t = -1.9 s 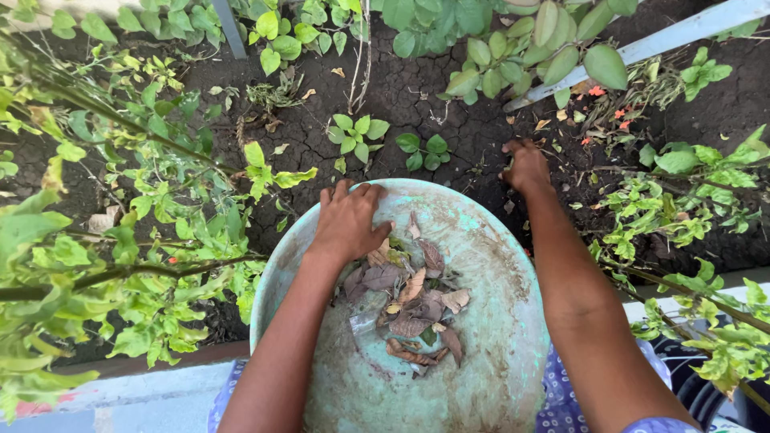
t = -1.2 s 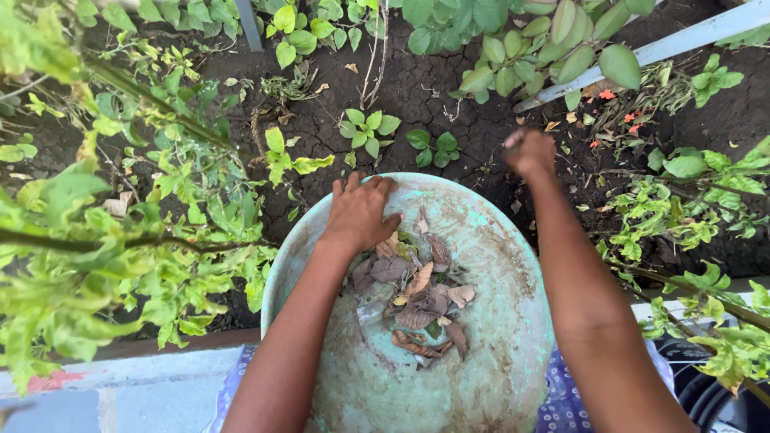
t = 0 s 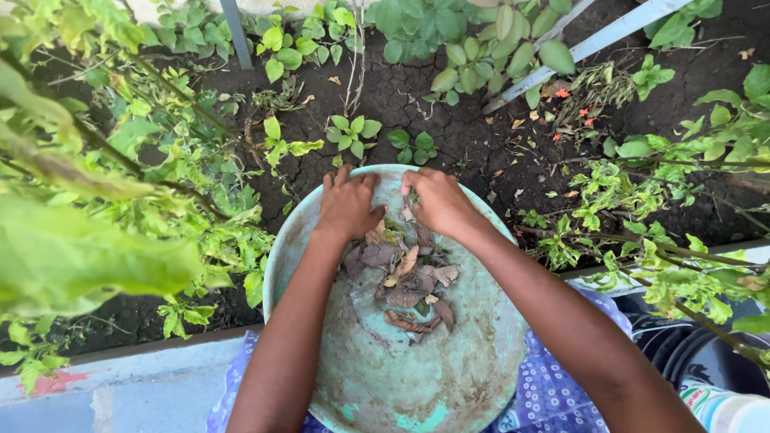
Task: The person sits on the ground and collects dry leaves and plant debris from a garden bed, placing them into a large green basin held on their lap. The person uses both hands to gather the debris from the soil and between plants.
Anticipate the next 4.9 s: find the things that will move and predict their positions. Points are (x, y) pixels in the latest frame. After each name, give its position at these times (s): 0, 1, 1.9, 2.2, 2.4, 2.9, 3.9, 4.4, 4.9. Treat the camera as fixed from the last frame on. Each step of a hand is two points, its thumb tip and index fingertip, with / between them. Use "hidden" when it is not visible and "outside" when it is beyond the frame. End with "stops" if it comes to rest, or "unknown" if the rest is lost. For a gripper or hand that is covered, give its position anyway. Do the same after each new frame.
large green basin: (397, 301) (399, 293) (383, 288) (386, 291) (394, 297) (398, 316) (471, 362) (516, 389) (568, 412)
pinch of plant debris: hidden hidden hidden (464, 154) (466, 153) (438, 223) (504, 271) hidden hidden
leafy plant stem with orange flowers: hidden hidden hidden hidden hidden hidden (751, 143) (751, 143) (579, 126)
left hand: (382, 211)/(372, 178) (385, 203)/(375, 176) (376, 215)/(366, 184) (378, 214)/(370, 185) (382, 212)/(373, 183) (372, 218)/(364, 190) (444, 248)/(435, 220) (496, 269)/(489, 234) (544, 265)/(541, 222)
right hand: (417, 211)/(409, 192) (451, 153)/(456, 143) (463, 132)/(473, 96) (457, 151)/(466, 121) (463, 158)/(462, 148) (461, 235)/(448, 214) (579, 219)/(580, 197) (536, 215)/(541, 213) (533, 208)/(544, 209)

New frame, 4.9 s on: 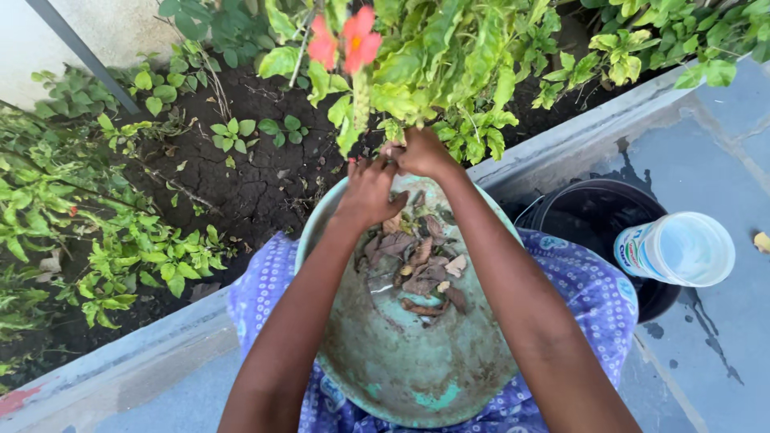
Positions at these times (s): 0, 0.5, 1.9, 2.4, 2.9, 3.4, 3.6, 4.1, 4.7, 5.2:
large green basin: (415, 301) (417, 306) (410, 299) (462, 294) (463, 304) (453, 291) stops
leafy plant stem with orange flowers: (403, 72) (362, 98) (241, 110) (247, 114) (245, 123) (247, 143) (249, 137) (241, 132) (233, 120) (227, 134)
dark dry leaf scrap: hidden hidden hidden hidden hidden hidden hidden (505, 130) (477, 181) (439, 215)
left hand: (404, 197)/(394, 162) (405, 208)/(404, 181) (374, 142)/(371, 120) (384, 140)/(385, 125) (380, 137)/(385, 124) (378, 136)/(382, 125) (380, 137)/(380, 124) (380, 135)/(377, 127) (376, 142)/(373, 128) (374, 143)/(371, 128)
right hand: (389, 153)/(403, 152) (401, 182)/(394, 171) (464, 212)/(478, 199) (492, 191)/(495, 172) (484, 196)/(482, 190) (507, 131)/(504, 133) (504, 137)/(505, 130) (501, 146)/(503, 127) (456, 182)/(455, 178) (430, 242)/(422, 208)

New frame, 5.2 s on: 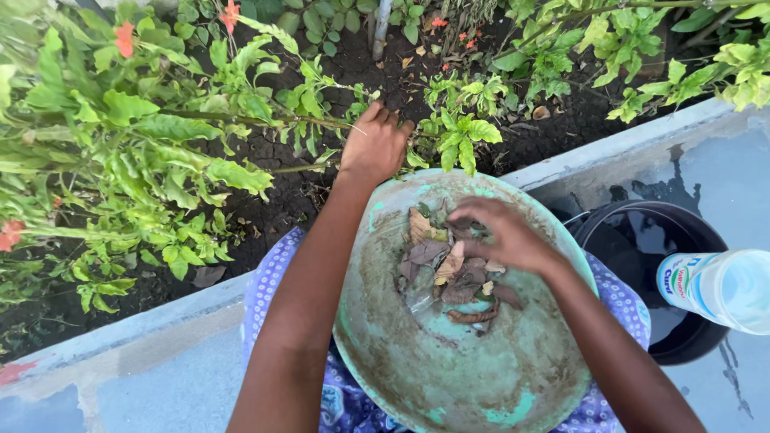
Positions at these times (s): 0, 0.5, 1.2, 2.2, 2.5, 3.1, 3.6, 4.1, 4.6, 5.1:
pile of dry leaves: (455, 267) (449, 248) (433, 254) stops
leafy plant stem with orange flowers: (247, 120) (250, 119) (249, 99) (249, 96) (246, 102) (258, 51) (254, 46) (267, 40) (257, 57) (253, 89)
dark dry leaf scrap: (467, 226) (469, 210) hidden hidden hidden hidden hidden hidden hidden hidden
small yellowish leaf: hidden hidden (436, 164) (448, 169) (443, 216) hidden hidden hidden hidden hidden
left hand: (403, 142)/(401, 126) (404, 145)/(402, 130) (399, 136)/(401, 127) (398, 136)/(400, 124) (399, 133)/(403, 121) (396, 123)/(400, 115) (391, 127)/(398, 112) (394, 126)/(405, 110) (390, 130)/(393, 119) (395, 135)/(400, 122)
right hand: (456, 256)/(449, 219) (451, 288)/(428, 247) (413, 170)/(429, 161) (451, 156)/(447, 157) (455, 211)/(449, 210) (383, 194)/(378, 190) (335, 158)/(334, 145) (332, 167)/(335, 149) (360, 189)/(363, 173) (513, 203)/(513, 186)

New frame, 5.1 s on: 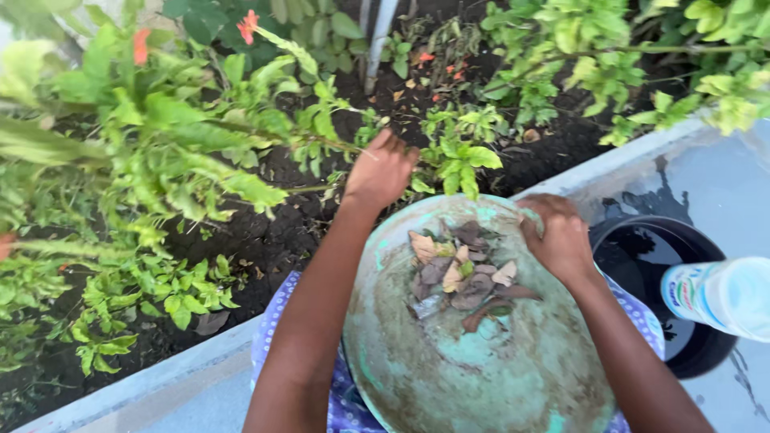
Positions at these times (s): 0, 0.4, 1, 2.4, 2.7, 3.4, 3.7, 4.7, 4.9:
large green basin: (479, 331) (476, 332) (462, 327) (463, 320) stops
leafy plant stem with orange flowers: (265, 135) (265, 144) (265, 145) (264, 147) (262, 149) (263, 144) (262, 144) (266, 99) (262, 109)
green leafy sprig: hidden (480, 121) (480, 121) (482, 151) (483, 177) (513, 236) (469, 277) (460, 291) (460, 291)
left hand: (403, 166)/(407, 152) (404, 171)/(407, 149) (407, 169)/(407, 153) (410, 166)/(410, 152) (412, 169)/(410, 154) (413, 166)/(411, 150) (413, 166)/(411, 150) (419, 187)/(412, 116) (403, 171)/(410, 124)
right hand: (526, 222)/(523, 205) (539, 232)/(554, 223) (533, 250)/(542, 244) (495, 130)/(495, 134) (494, 162)/(492, 165) (504, 193)/(500, 197) (488, 229)/(474, 235) (427, 121)/(418, 131) (424, 130)/(427, 159)

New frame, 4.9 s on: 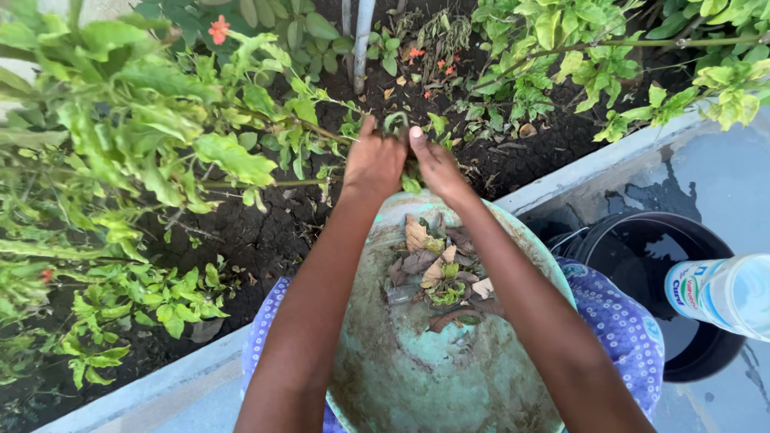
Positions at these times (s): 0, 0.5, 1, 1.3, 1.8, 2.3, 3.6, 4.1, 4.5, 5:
leafy plant stem with orange flowers: (247, 108) (260, 97) (257, 108) (250, 111) (248, 112) (248, 110) (238, 102) (239, 95) (248, 108) (263, 111)
dark brown dry leaf: hidden hidden hidden hidden hidden hidden hidden (523, 145) (531, 165) (464, 238)
left hand: (394, 171)/(400, 122) (392, 156)/(406, 143) (397, 162)/(399, 149) (392, 162)/(395, 150) (390, 159)/(394, 148) (392, 159)/(394, 148) (400, 162)/(392, 141) (399, 162)/(392, 141) (402, 165)/(391, 145) (402, 172)/(391, 155)
right hand: (415, 128)/(420, 157) (485, 206)/(489, 198) (513, 215)/(509, 208) (477, 190)/(469, 187) (466, 187)/(456, 186) (513, 173)/(504, 165) (521, 153)/(528, 120) (522, 152)/(518, 142) (527, 167)/(526, 153) (480, 249)/(470, 227)

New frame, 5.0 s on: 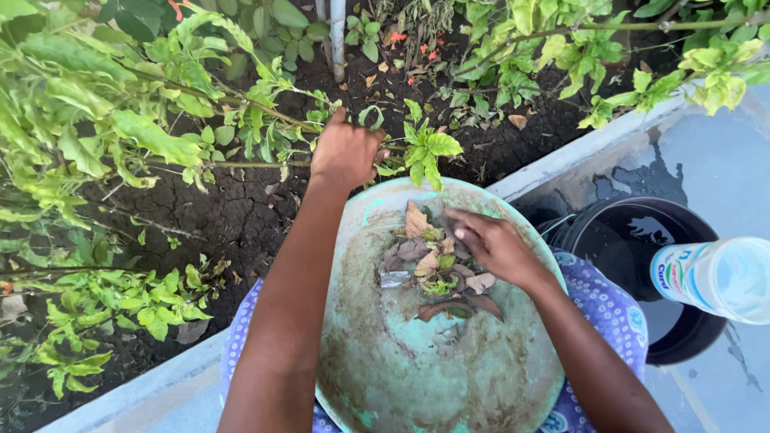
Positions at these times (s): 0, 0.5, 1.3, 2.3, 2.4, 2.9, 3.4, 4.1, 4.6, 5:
leafy plant stem with orange flowers: (235, 102) (232, 100) (204, 105) (223, 105) (222, 109) (230, 114) (227, 110) (208, 99) (210, 91) (224, 107)
dark brown dry leaf: (446, 225) (418, 227) (418, 227) hidden hidden hidden hidden hidden hidden hidden
bunch of wilted green leaves: hidden (484, 104) (471, 92) (497, 153) (490, 177) (436, 246) (423, 252) hidden hidden hidden
small tan dry leaf: (517, 121) (517, 121) (517, 121) (517, 121) (517, 121) (517, 121) (517, 121) (505, 118) (496, 116) (417, 228)
right hand: (461, 235)/(451, 213) (483, 189)/(479, 180) (462, 119)/(465, 91) (479, 161)/(482, 147) (473, 183)/(476, 168) (443, 241)/(437, 228) (492, 149)/(489, 146) (492, 141)/(501, 111) (476, 141)/(479, 118) (430, 242)/(416, 218)

